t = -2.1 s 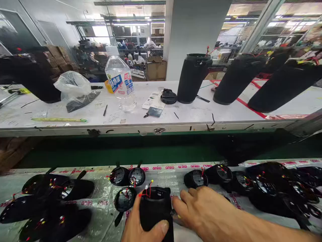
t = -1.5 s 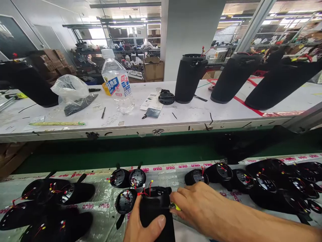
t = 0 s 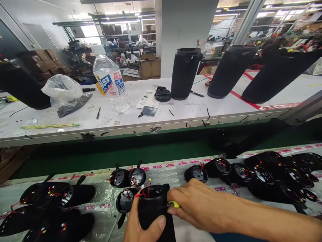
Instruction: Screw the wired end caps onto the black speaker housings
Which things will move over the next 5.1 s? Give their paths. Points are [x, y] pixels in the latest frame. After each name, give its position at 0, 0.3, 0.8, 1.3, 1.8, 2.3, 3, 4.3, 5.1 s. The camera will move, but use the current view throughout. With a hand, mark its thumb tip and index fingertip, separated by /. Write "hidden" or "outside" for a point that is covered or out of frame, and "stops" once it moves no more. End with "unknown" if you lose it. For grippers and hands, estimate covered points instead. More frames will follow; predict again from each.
black fabric-covered speaker housing: [155, 214] [156, 214] [157, 216] [157, 218] [157, 218] [156, 216] [158, 216] [159, 216] [160, 219]
yellow and black utility knife: [179, 205] [178, 208] [181, 210] [178, 209] [179, 200] [184, 193] [177, 204] [181, 197] [179, 206]
left hand: [159, 210]/[146, 192] [161, 208]/[148, 191] [162, 212]/[151, 189] [161, 209]/[147, 189] [159, 203]/[150, 190] [154, 204]/[144, 190] [162, 212]/[154, 188] [163, 206]/[153, 190] [162, 210]/[149, 187]
right hand: [172, 210]/[177, 208] [170, 210]/[177, 210] [175, 210]/[182, 215] [178, 207]/[183, 217] [170, 202]/[175, 203] [177, 199]/[181, 198] [172, 209]/[179, 213] [170, 204]/[175, 201] [181, 207]/[182, 214]

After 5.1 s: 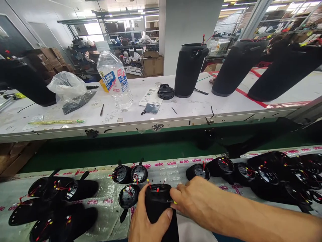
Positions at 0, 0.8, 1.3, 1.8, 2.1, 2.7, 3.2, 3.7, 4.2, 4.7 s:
black fabric-covered speaker housing: [161, 214] [158, 212] [155, 213] [154, 215] [154, 215] [153, 214] [152, 213] [152, 213] [147, 213] [144, 215]
yellow and black utility knife: [180, 202] [179, 198] [178, 201] [178, 204] [176, 203] [174, 203] [177, 194] [174, 203] [169, 206] [163, 212]
left hand: [163, 205]/[150, 183] [147, 207]/[151, 180] [151, 206]/[150, 181] [156, 206]/[145, 184] [156, 208]/[144, 185] unknown
right hand: [182, 203]/[183, 210] [170, 204]/[176, 200] [168, 207]/[176, 203] [175, 204]/[179, 208] [174, 204]/[175, 206] [170, 202]/[173, 202] [163, 199]/[170, 193] [165, 207]/[173, 206] [165, 208]/[166, 212] [162, 213]/[160, 216]

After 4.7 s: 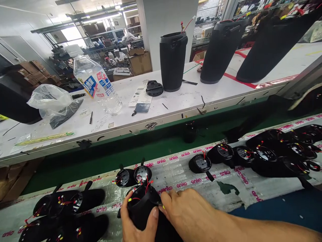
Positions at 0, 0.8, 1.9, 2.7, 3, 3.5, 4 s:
black fabric-covered speaker housing: [151, 216] [157, 216] [158, 217] [159, 215] stops
yellow and black utility knife: [170, 210] [177, 202] [180, 200] [183, 194] [181, 197] [182, 200] [179, 196]
left hand: [149, 200]/[132, 192] [153, 207]/[142, 184] [158, 206]/[144, 183] [158, 200]/[146, 183] [160, 200]/[148, 182] [163, 202]/[147, 182] [159, 200]/[148, 183]
right hand: [169, 211]/[166, 215] [167, 205]/[173, 198] [172, 197]/[177, 195] [171, 199]/[179, 194] [171, 198]/[176, 195] [185, 195]/[183, 202] [171, 198]/[180, 198]

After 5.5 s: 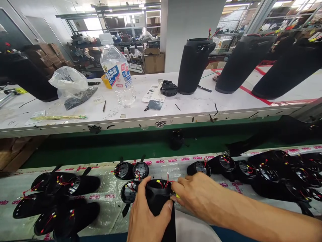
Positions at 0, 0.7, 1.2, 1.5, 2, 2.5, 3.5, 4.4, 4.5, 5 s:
yellow and black utility knife: [182, 196] [185, 187] [184, 190] [184, 194] [184, 200] [192, 202] [188, 197] [182, 199] stops
left hand: [162, 198]/[149, 177] [156, 194]/[145, 178] [165, 200]/[164, 181] [168, 203]/[164, 180] [169, 208]/[156, 177] unknown
right hand: [175, 196]/[179, 197] [173, 191]/[175, 193] [178, 194]/[182, 195] [181, 193]/[183, 196] [186, 197]/[183, 200] [193, 209]/[182, 208] [181, 201]/[179, 202] [182, 201]/[180, 206] [179, 198]/[180, 203] [178, 200]/[179, 206]

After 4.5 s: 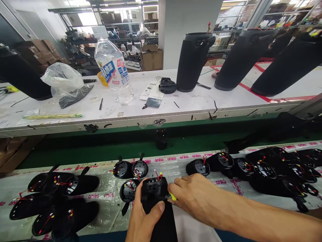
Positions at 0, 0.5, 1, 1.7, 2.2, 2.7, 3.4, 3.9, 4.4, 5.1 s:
yellow and black utility knife: [181, 196] [181, 196] [187, 199] [183, 197] [185, 196] [183, 196] [184, 196] [187, 197] [185, 191] [191, 193]
right hand: [178, 196]/[180, 201] [178, 199]/[179, 204] [189, 202]/[181, 207] [177, 198]/[178, 202] [179, 200]/[181, 205] [176, 195]/[177, 199] [177, 197]/[177, 200] [181, 198]/[179, 203] [178, 192]/[181, 195] [184, 194]/[181, 197]

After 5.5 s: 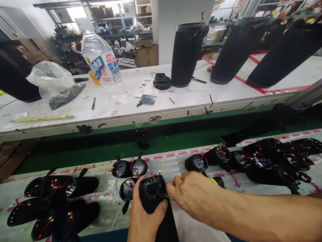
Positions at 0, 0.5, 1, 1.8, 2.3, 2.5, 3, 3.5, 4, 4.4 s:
yellow and black utility knife: [191, 188] [188, 187] [192, 179] [192, 178] [193, 177] [193, 176] [193, 177] [193, 173] [189, 170] [189, 171]
left hand: [159, 197]/[143, 177] [157, 193]/[143, 175] [160, 196]/[144, 174] [161, 195]/[146, 174] [162, 195]/[147, 172] [162, 194]/[147, 172] [162, 195]/[148, 173] [163, 200]/[150, 174] stops
right hand: [184, 195]/[180, 199] [182, 189]/[179, 193] [184, 183]/[175, 181] [184, 181]/[175, 178] [185, 180]/[176, 179] [185, 180]/[177, 179] [184, 181]/[176, 178] [182, 178]/[178, 179] [178, 174]/[180, 179] [180, 177]/[181, 183]

